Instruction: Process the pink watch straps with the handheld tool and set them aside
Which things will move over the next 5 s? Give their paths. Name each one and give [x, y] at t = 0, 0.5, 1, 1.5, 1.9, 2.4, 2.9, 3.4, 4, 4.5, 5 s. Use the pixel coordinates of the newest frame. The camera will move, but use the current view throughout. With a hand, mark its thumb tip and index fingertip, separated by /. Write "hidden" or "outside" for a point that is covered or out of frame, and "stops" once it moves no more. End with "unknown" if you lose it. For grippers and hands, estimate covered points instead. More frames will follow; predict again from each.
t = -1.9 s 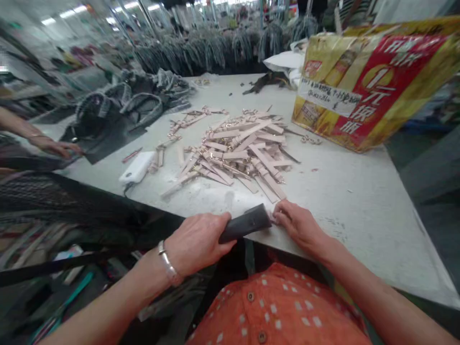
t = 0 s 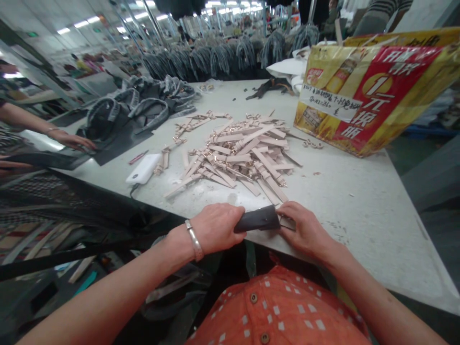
black handheld nozzle tool: [254, 220] [251, 216] [255, 217] [247, 232] [238, 242] [244, 231] [238, 234] [237, 231] [250, 224] [251, 221] [248, 223]
left hand: [243, 232]/[238, 226] [243, 227]/[237, 222] [240, 235]/[231, 226] [241, 243]/[234, 236] [233, 262]/[233, 243] [238, 253]/[227, 236] [230, 254]/[219, 244] [227, 251]/[217, 240] [236, 238]/[230, 230] [239, 234]/[232, 227] [232, 237]/[228, 230]
right hand: [279, 227]/[273, 216] [279, 223]/[275, 220] [278, 226]/[277, 219] [248, 240]/[243, 221] [248, 245]/[245, 232] [270, 232]/[274, 208] [271, 221]/[278, 217] [281, 229]/[280, 227] stops

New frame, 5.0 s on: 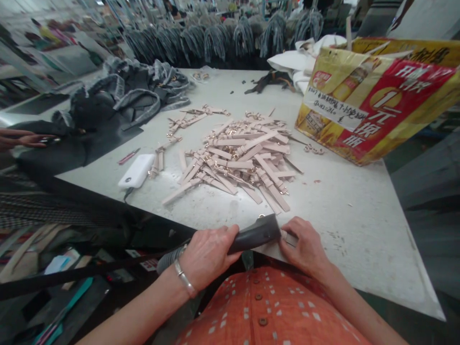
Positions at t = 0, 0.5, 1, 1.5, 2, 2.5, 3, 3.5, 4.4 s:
black handheld nozzle tool: [253, 235] [242, 228] [233, 234] [227, 231] [229, 234] [229, 236] [238, 243] [257, 239] [244, 237]
pink strap with gold clasp: [289, 238] [291, 224] [352, 179] stops
pink strap with gold clasp: hidden hidden hidden hidden [277, 190] [276, 224] [277, 231] stops
left hand: [239, 250]/[233, 241] [232, 242]/[226, 234] [225, 248]/[219, 239] [221, 247]/[214, 239] [222, 253]/[215, 252] [220, 255]/[214, 254] [228, 260]/[222, 255] [244, 254]/[236, 246] [234, 252]/[226, 246]
right hand: [284, 240]/[282, 236] [292, 228]/[292, 226] [363, 186]/[356, 178] [404, 253]/[409, 238] [275, 200]/[275, 186] [295, 229]/[283, 219] [282, 235]/[277, 231] [282, 234]/[277, 235] [280, 230]/[280, 234]

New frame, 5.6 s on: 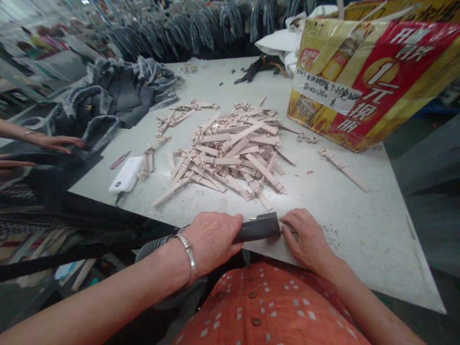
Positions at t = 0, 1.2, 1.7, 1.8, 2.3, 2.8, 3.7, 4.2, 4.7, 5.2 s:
black handheld nozzle tool: [253, 229] [254, 221] [249, 232] [255, 231] [236, 229] [238, 216] [225, 231] [224, 233] [231, 241] [243, 237]
pink strap with gold clasp: [285, 226] [284, 230] [281, 231] [284, 231] [277, 234] [274, 227] [339, 186] stops
pink strap with gold clasp: hidden hidden hidden hidden hidden hidden [270, 181] [275, 223] [281, 231] [285, 234]
left hand: [241, 240]/[235, 233] [242, 237]/[233, 229] [236, 249]/[230, 239] [241, 246]/[236, 235] [222, 246]/[214, 241] [228, 235]/[220, 229] [215, 251]/[210, 245] [215, 254]/[209, 250] [222, 261]/[215, 254] [231, 254]/[226, 248]
right hand: [287, 229]/[281, 225] [287, 227]/[281, 227] [286, 227]/[279, 225] [287, 227]/[280, 224] [281, 233]/[277, 223] [287, 227]/[285, 220] [274, 183]/[268, 187] [279, 228]/[269, 215] [280, 236]/[275, 230] [285, 236]/[282, 236]

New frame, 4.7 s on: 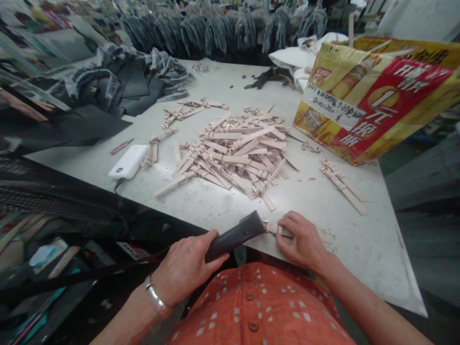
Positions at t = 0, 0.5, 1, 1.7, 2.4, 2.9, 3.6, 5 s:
black handheld nozzle tool: [234, 237] [247, 233] [246, 234] [248, 233] [248, 235] [247, 235] [256, 230] [259, 236]
pink strap with gold clasp: [282, 231] [286, 233] [283, 228] [284, 228] [286, 230] [283, 230] [291, 230] [298, 235]
left hand: [225, 255]/[217, 249] [235, 248]/[229, 243] [234, 248]/[226, 243] [236, 246]/[229, 240] [235, 247]/[229, 241] [233, 247]/[227, 241] [243, 243]/[236, 236] [245, 249]/[237, 242]
right hand: [281, 235]/[277, 229] [286, 236]/[283, 236] [290, 233]/[286, 232] [289, 233]/[279, 227] [284, 230]/[282, 235] [280, 220]/[280, 224] [280, 215]/[282, 219] [294, 242]/[286, 221]

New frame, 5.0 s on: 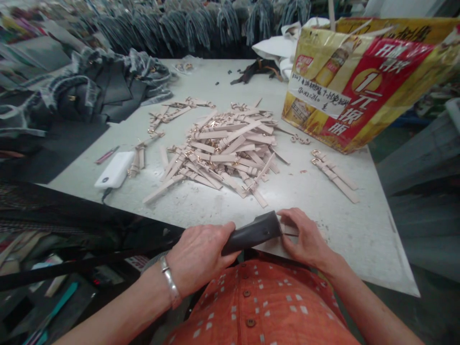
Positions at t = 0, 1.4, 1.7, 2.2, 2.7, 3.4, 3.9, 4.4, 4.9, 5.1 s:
black handheld nozzle tool: [250, 235] [233, 232] [218, 237] [214, 240] [225, 238] [244, 223] [220, 224] [216, 228] [230, 232] [230, 231]
pink strap with gold clasp: [289, 230] [312, 185] [319, 171] [333, 184] stops
pink strap with gold clasp: hidden hidden hidden [255, 187] [277, 216] [283, 218] [266, 211] [263, 225] stops
left hand: [236, 249]/[228, 243] [221, 249]/[217, 245] [208, 254]/[205, 252] [203, 261]/[200, 258] [215, 256]/[209, 254] [232, 238]/[226, 233] [208, 242]/[200, 238] [204, 247]/[196, 242] [217, 246]/[211, 240] [216, 245]/[211, 239]
right hand: [287, 237]/[277, 216] [315, 191]/[315, 183] [310, 174]/[307, 164] [260, 191]/[254, 188] [278, 218]/[274, 216] [279, 220]/[276, 216] [259, 213]/[257, 210] [268, 228]/[265, 224] stops

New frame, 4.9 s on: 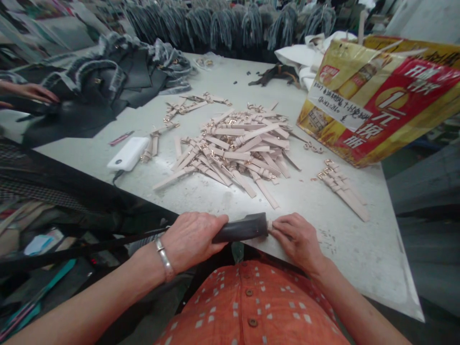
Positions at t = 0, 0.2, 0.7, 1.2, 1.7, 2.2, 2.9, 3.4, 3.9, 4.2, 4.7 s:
black handheld nozzle tool: [239, 229] [239, 229] [239, 227] [239, 230] [238, 229] [239, 223] [256, 222] [246, 232] [243, 215] [244, 217] [230, 218]
pink strap with gold clasp: [273, 228] [273, 228] [272, 229] [271, 223] [282, 232] [278, 228] [287, 229] [286, 233] [275, 228] [277, 229] [309, 204]
left hand: [225, 241]/[219, 234] [224, 240]/[219, 233] [223, 240]/[219, 234] [223, 243]/[218, 236] [223, 242]/[218, 236] [225, 234]/[219, 229] [240, 236]/[234, 228] [231, 244]/[223, 240] [232, 230]/[223, 225] [232, 232]/[224, 226] [220, 232]/[213, 228]
right hand: [275, 231]/[271, 229] [275, 232]/[270, 229] [273, 229]/[275, 233] [273, 213]/[275, 216] [278, 235]/[276, 225] [278, 235]/[273, 227] [280, 236]/[282, 227] [279, 234]/[282, 230] [279, 235]/[282, 232] [278, 234]/[281, 232] [312, 207]/[314, 207]

